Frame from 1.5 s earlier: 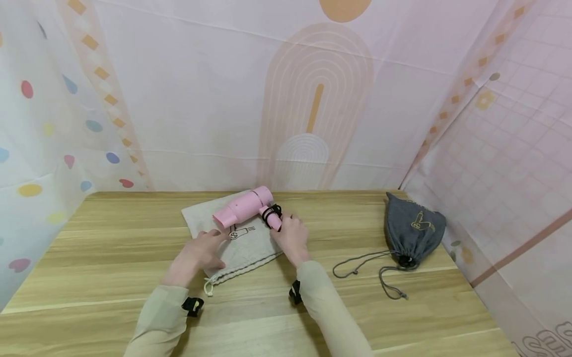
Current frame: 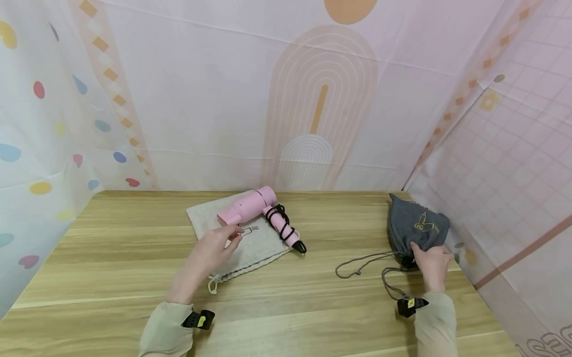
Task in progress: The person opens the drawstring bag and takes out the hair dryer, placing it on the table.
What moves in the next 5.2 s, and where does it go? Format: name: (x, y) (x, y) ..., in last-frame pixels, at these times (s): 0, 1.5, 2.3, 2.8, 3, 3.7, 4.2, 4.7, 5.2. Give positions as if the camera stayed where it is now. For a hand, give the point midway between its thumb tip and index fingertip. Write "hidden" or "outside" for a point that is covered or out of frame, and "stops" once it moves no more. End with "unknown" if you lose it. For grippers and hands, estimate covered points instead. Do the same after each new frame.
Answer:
dark gray drawstring bag: (417, 229) (370, 223) (340, 222) (333, 222) stops
left hand: (230, 235) (228, 253) (229, 253) (233, 252) (258, 245) (310, 249) (314, 252) (316, 250) (318, 247)
right hand: (412, 245) (366, 238) (336, 236) (329, 236) (328, 238) (328, 253) (326, 255) (327, 255) (330, 252)

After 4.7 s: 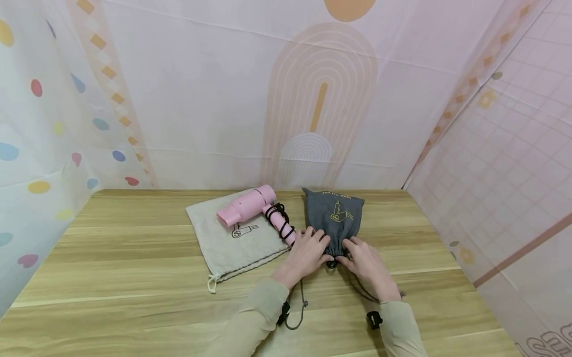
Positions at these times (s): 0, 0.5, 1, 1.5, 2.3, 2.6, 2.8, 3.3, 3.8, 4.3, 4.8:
left hand: (315, 249) (317, 246) (310, 241) (304, 240) (300, 239) (299, 241) stops
right hand: (327, 253) (330, 251) (335, 250) (341, 251) (353, 252) (355, 254) (356, 254) (359, 254) (343, 258) (331, 255) (327, 248)

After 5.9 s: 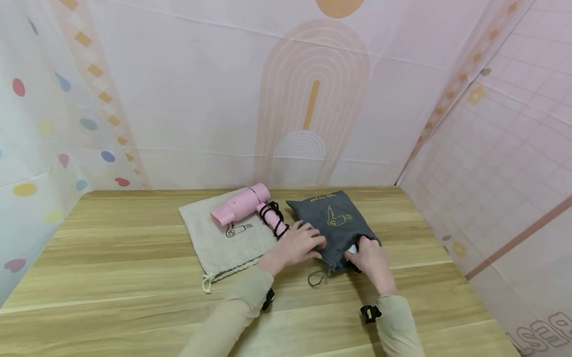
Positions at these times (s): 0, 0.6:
left hand: (309, 251) (291, 209)

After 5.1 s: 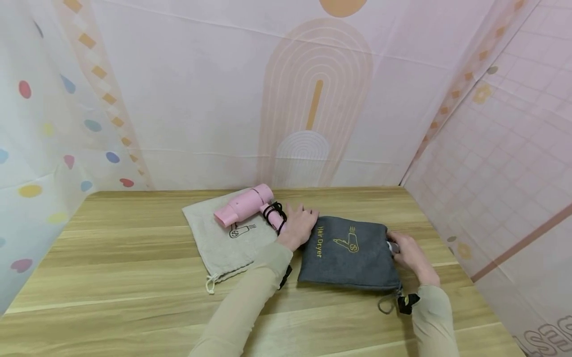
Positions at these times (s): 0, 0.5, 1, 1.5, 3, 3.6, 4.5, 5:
left hand: (299, 216) (298, 217) (319, 244) (321, 276) (316, 271) (316, 225) (302, 221) (300, 221)
right hand: (375, 243) (379, 246) (377, 245) (379, 244) (382, 245) (379, 243) (378, 244) (388, 249)

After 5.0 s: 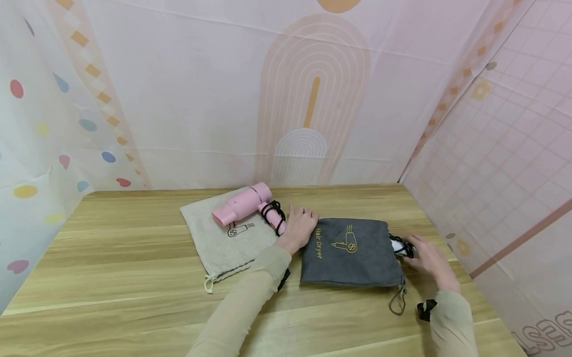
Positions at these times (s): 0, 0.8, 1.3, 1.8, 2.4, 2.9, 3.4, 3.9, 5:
dark gray drawstring bag: (350, 252) (350, 253) (351, 239) (352, 236) (350, 231) (345, 228) (343, 226) (338, 221) (338, 219)
white hair dryer: (397, 246) (397, 245) (399, 243) (398, 242) (397, 242) (394, 242) (391, 241) (382, 240) (378, 241)
left hand: (299, 219) (325, 278) (317, 257) (317, 248) (308, 237) (310, 240) (317, 243) (306, 233) (325, 245)

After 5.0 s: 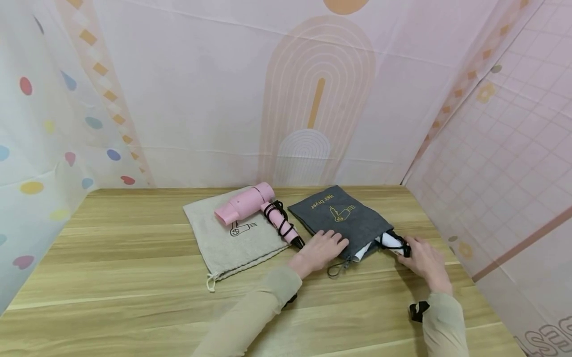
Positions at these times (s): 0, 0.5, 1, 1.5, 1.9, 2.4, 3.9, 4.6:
dark gray drawstring bag: (341, 220) (341, 219) (341, 218) (341, 217) (341, 217) (340, 218) (335, 216) (329, 214)
white hair dryer: (380, 242) (372, 244) (368, 244) (367, 244) (366, 244) (364, 246) (362, 257) (373, 259)
left hand: (327, 245) (320, 241) (319, 240) (317, 239) (319, 242) (318, 240) (320, 244) (313, 238)
right hand: (387, 247) (386, 247) (386, 247) (386, 250) (384, 250) (384, 249) (383, 255) (389, 258)

